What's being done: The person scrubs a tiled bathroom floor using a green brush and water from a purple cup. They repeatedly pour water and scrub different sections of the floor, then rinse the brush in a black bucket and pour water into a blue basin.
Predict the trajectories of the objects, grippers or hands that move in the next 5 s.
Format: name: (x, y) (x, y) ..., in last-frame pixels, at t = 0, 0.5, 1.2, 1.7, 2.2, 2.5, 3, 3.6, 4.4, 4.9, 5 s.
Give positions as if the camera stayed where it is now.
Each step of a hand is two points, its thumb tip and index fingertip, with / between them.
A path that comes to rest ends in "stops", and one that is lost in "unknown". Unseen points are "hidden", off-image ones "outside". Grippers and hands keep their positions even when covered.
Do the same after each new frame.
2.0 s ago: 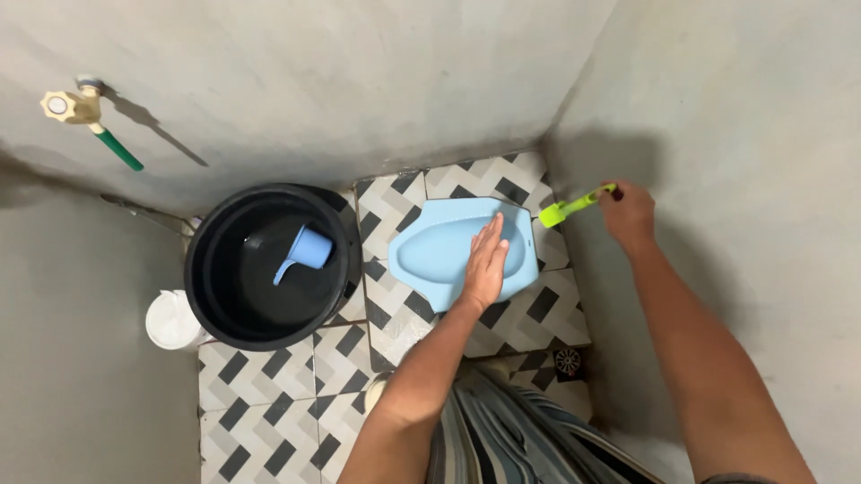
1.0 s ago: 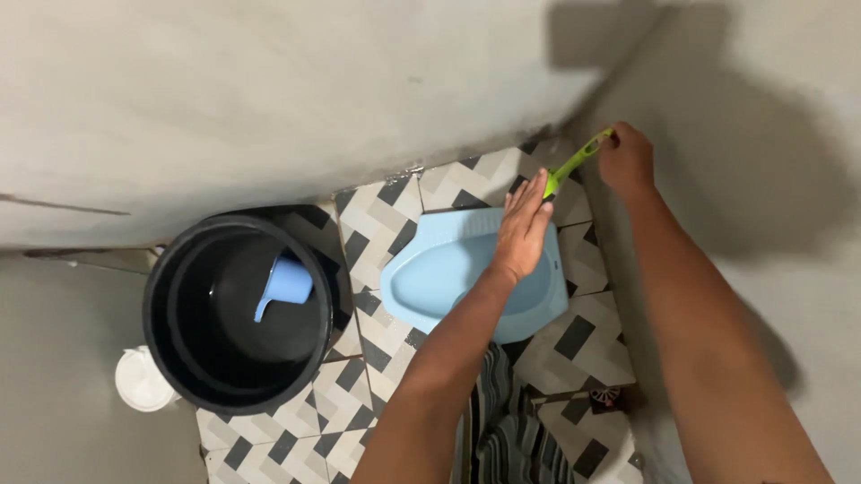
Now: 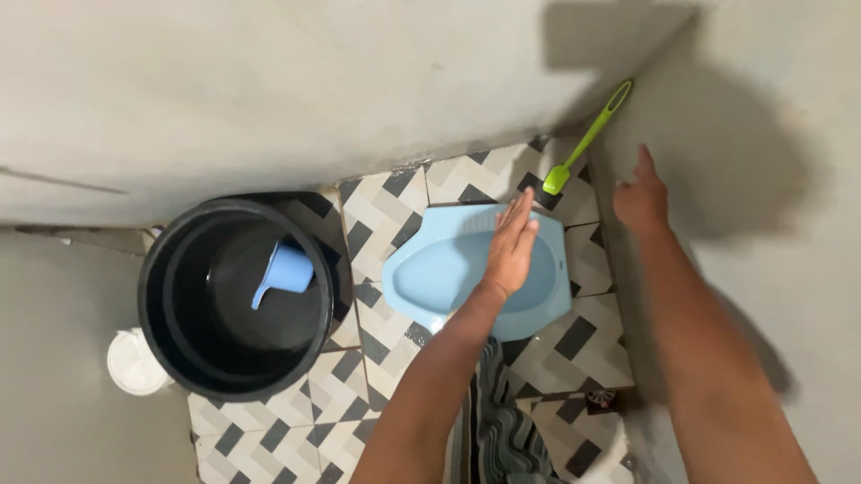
left hand: (532, 221)/(529, 189) (482, 326)/(473, 284) (312, 474)/(302, 416) outside outside outside outside outside outside (37, 435)/(62, 394) (76, 418)/(98, 382)
right hand: (622, 184)/(647, 144) (624, 233)/(645, 189) (485, 359)/(492, 299) (273, 480)/(275, 419) outside/(171, 438) (170, 439)/(174, 385) (148, 363)/(161, 315) (43, 372)/(65, 317) (57, 431)/(87, 381) (195, 386)/(222, 356) (215, 377)/(241, 351)

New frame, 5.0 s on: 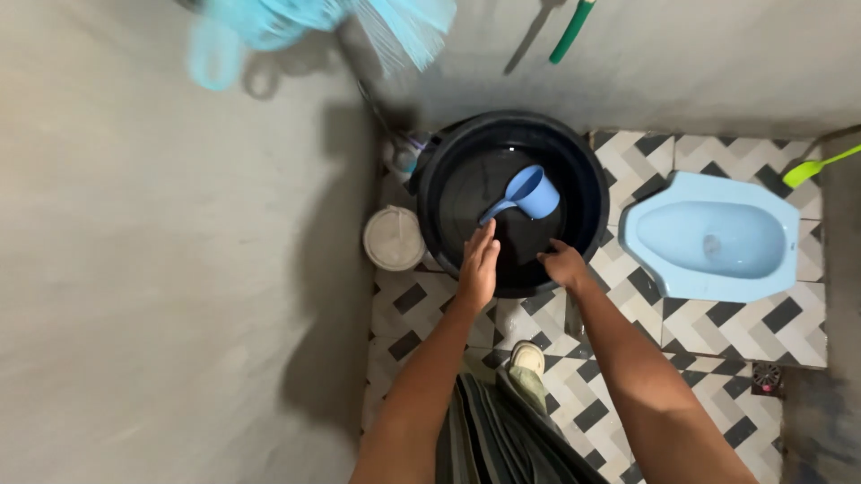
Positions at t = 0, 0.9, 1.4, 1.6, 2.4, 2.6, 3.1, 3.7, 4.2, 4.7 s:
blue plastic water dipper: (533, 192) (528, 185) (526, 179) (520, 178) (548, 239) (613, 252) (802, 308) (800, 301) outside outside
left hand: (494, 240)/(491, 219) (485, 219)/(481, 204) (482, 215)/(478, 201) (479, 218)/(475, 205) (520, 250)/(514, 231) (572, 258)/(564, 235) (738, 292)/(730, 261) (788, 258)/(778, 234) (842, 195)/(834, 176) outside
right hand: (539, 254)/(552, 239) (519, 190)/(543, 176) (492, 213)/(508, 206) (495, 214)/(506, 201) (554, 291)/(545, 276) (612, 313)/(599, 295) (765, 353)/(756, 338) (757, 322)/(766, 334) (835, 256)/(832, 261) outside

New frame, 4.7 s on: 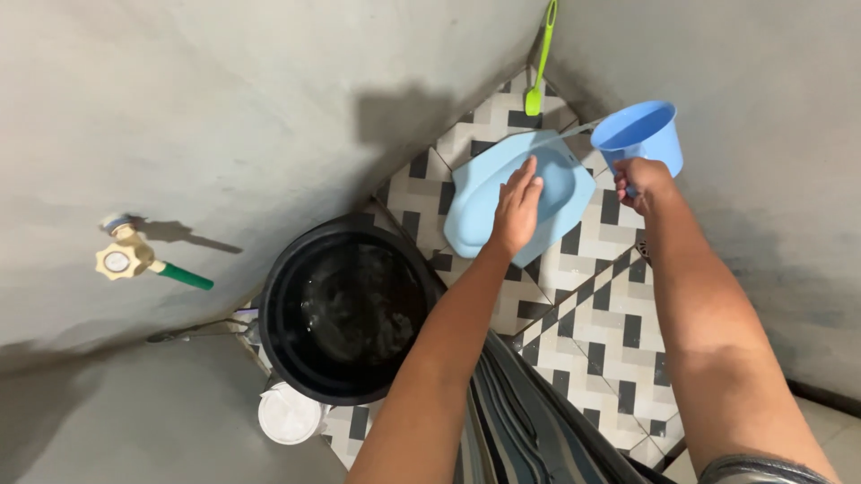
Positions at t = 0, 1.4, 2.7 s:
blue plastic water dipper: (639, 138) (588, 253) (438, 244)
left hand: (538, 181)/(533, 159) (567, 289)/(560, 268) (417, 310)/(411, 289)
right hand: (615, 163)/(618, 171) (577, 291)/(585, 289) (450, 299)/(451, 272)

